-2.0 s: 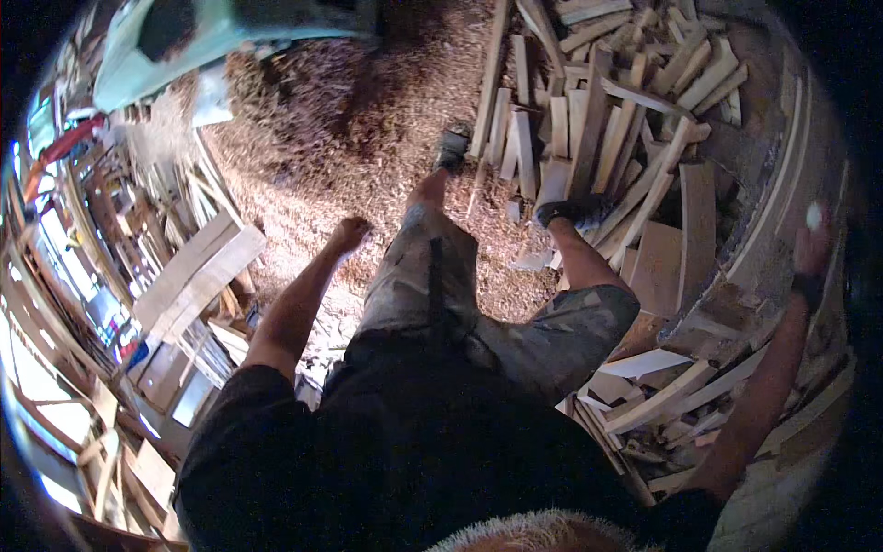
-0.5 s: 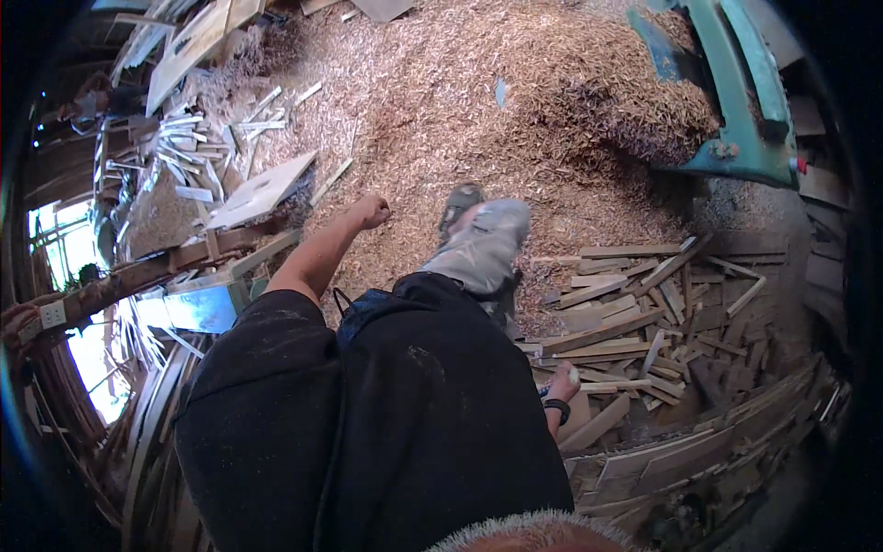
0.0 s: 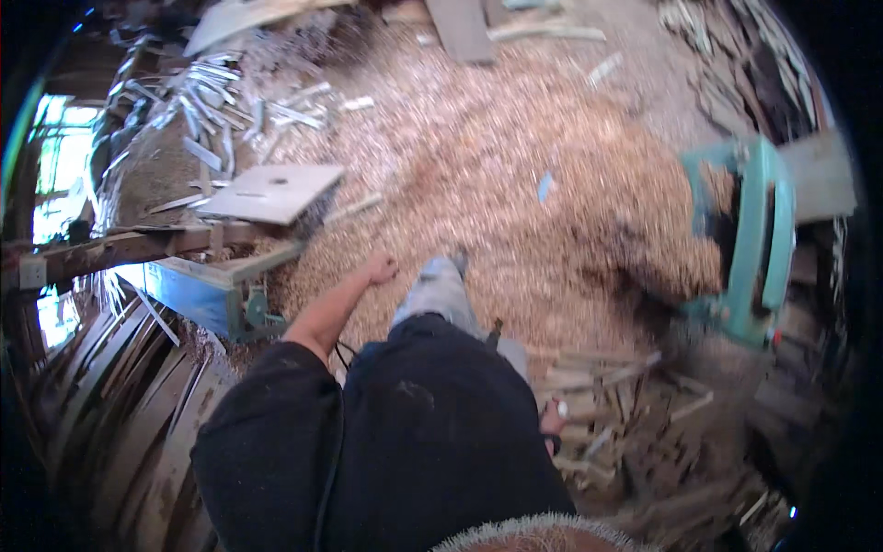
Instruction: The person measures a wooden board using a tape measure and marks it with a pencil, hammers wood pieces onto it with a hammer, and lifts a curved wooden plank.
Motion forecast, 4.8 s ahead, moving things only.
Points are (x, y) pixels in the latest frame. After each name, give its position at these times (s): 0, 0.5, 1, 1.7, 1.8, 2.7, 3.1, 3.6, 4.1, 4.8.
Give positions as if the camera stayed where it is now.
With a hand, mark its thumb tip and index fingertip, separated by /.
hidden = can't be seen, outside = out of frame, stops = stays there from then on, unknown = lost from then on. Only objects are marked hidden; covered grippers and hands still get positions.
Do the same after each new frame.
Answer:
red-handled claw hammer: (560, 410) (589, 258) (581, 153) (498, 21) outside outside outside outside outside outside
left hand: (397, 264)/(395, 270) (374, 255)/(373, 263) (371, 207)/(368, 218) (386, 145)/(390, 157) (371, 133)/(372, 144) (289, 10)/(291, 15) (295, 6)/(288, 7) stops
right hand: (548, 395)/(550, 392) (570, 246)/(572, 243) (564, 144)/(572, 152) (479, 3)/(478, 1) outside outside outside outside outside outside

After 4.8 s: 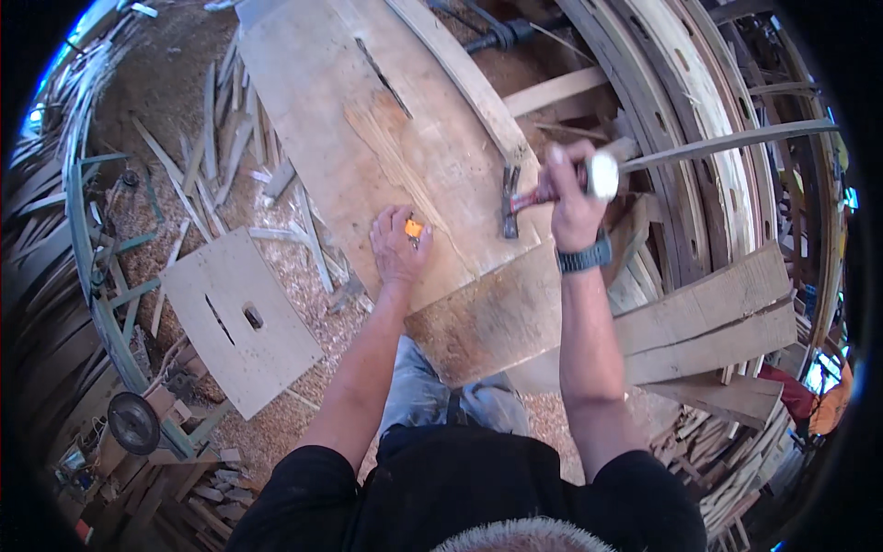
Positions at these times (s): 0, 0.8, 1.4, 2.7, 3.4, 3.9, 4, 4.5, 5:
red-handled claw hammer: (538, 195) (564, 315) (571, 316) (563, 336) (594, 294) (590, 227) (580, 227) (584, 218) (561, 279)
long pale wooden batten: (461, 72) (452, 44) (488, 1) (487, 234) (494, 262) (491, 257) (497, 261) (490, 265) (452, 306)
left hand: (425, 225)/(409, 205) (528, 126)/(474, 114) (524, 15)/(523, 27) (390, 310)/(406, 319) (413, 343)/(421, 344) (410, 337)/(415, 355) (415, 337)/(420, 355) (410, 340)/(414, 360) (423, 341)/(422, 342)
right hand: (551, 150)/(555, 163) (600, 335)/(596, 339) (599, 326)/(595, 327) (539, 378)/(546, 360) (571, 326)/(578, 321) (577, 263)/(596, 239) (575, 256)/(591, 234) (576, 251)/(584, 232) (540, 270)/(547, 270)

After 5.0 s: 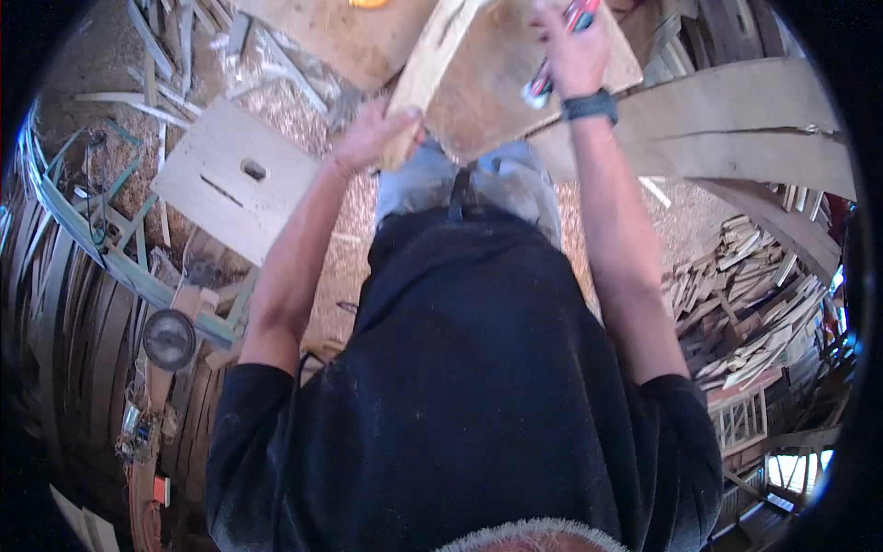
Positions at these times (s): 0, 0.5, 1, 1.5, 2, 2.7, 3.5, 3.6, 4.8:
red-handled claw hammer: (577, 19) outside outside (565, 1) outside outside outside (611, 2) (523, 15)
long pale wooden batten: (435, 48) outside (434, 46) outside outside outside (435, 13) (436, 14) (464, 64)
left hand: (417, 110)/(419, 114) (490, 109)/(487, 96) (392, 51)/outside (412, 73)/(395, 50) (434, 68)/(408, 55) (438, 69)/(416, 55) (428, 50)/(436, 62) (421, 44)/(438, 64) (414, 75)/(430, 123)
right hand: (547, 8)/(557, 11) (497, 28)/(524, 13) (519, 67)/(524, 29) (541, 51)/(560, 45) outside/(583, 12) outside (589, 13)/(601, 13) (587, 33)/(600, 30) (554, 67)/(548, 11)

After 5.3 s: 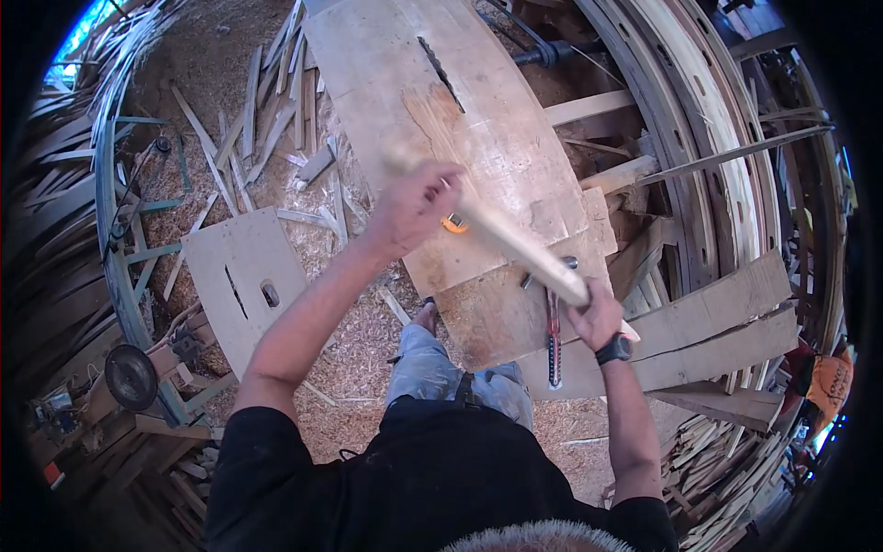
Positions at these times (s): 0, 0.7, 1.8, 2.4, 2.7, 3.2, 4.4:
orange tape measure: (454, 224) (433, 236) (450, 298) (487, 260) (444, 206) (442, 126) (475, 109)
long pale wooden batten: (510, 237) (493, 200) (449, 249) stops
left hand: (462, 199)/(461, 182) (438, 240)/(438, 214) (467, 292)/(467, 281) (495, 263)/(497, 229) (452, 202)/(453, 185) (447, 122)/(447, 113) (470, 78)/(467, 81)
right hand: (573, 301)/(584, 277) (521, 314)/(539, 291) (493, 303)/(503, 280) (501, 255)/(495, 244) (547, 181)/(543, 172) (537, 82)/(541, 79) (536, 80)/(539, 80)

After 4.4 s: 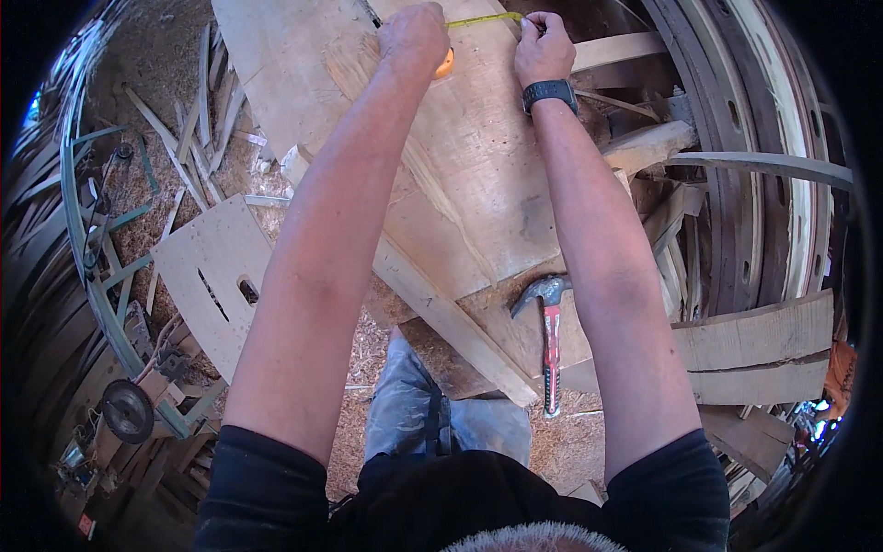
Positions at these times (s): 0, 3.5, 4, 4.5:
right hand: (530, 17)/(535, 17) (487, 480)/(487, 473) (476, 441)/(477, 424) (485, 499)/(485, 494)

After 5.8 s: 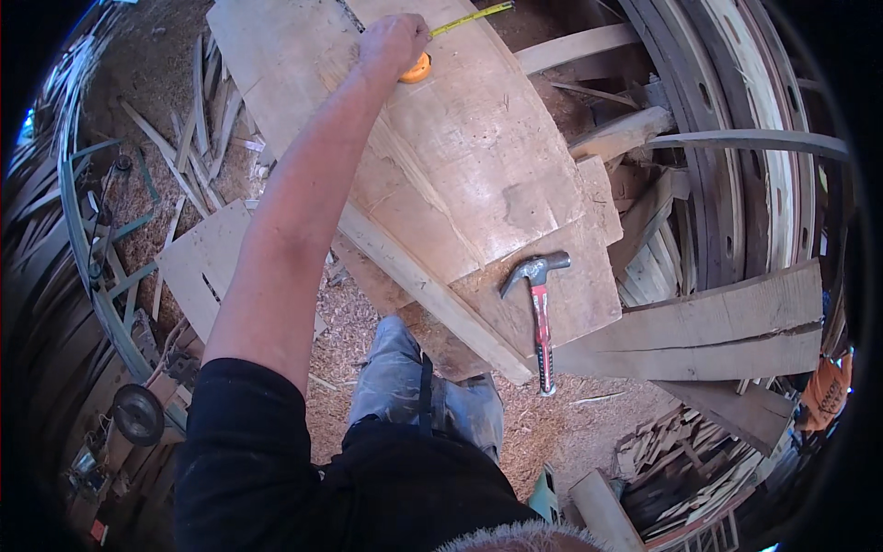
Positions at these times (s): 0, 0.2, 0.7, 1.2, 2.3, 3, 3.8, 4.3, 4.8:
yellow pencil: hidden hidden hidden (561, 456) (513, 23) (489, 21) (501, 34) (501, 42) (505, 42)
right hand: (515, 464)/(509, 467) (519, 468)/(513, 472) (525, 478)/(519, 483) (562, 482)/(562, 482) (485, 12)/(482, 27) (490, 20)/outside (496, 21)/(481, 14) (479, 21)/(478, 28) (482, 22)/(483, 33)

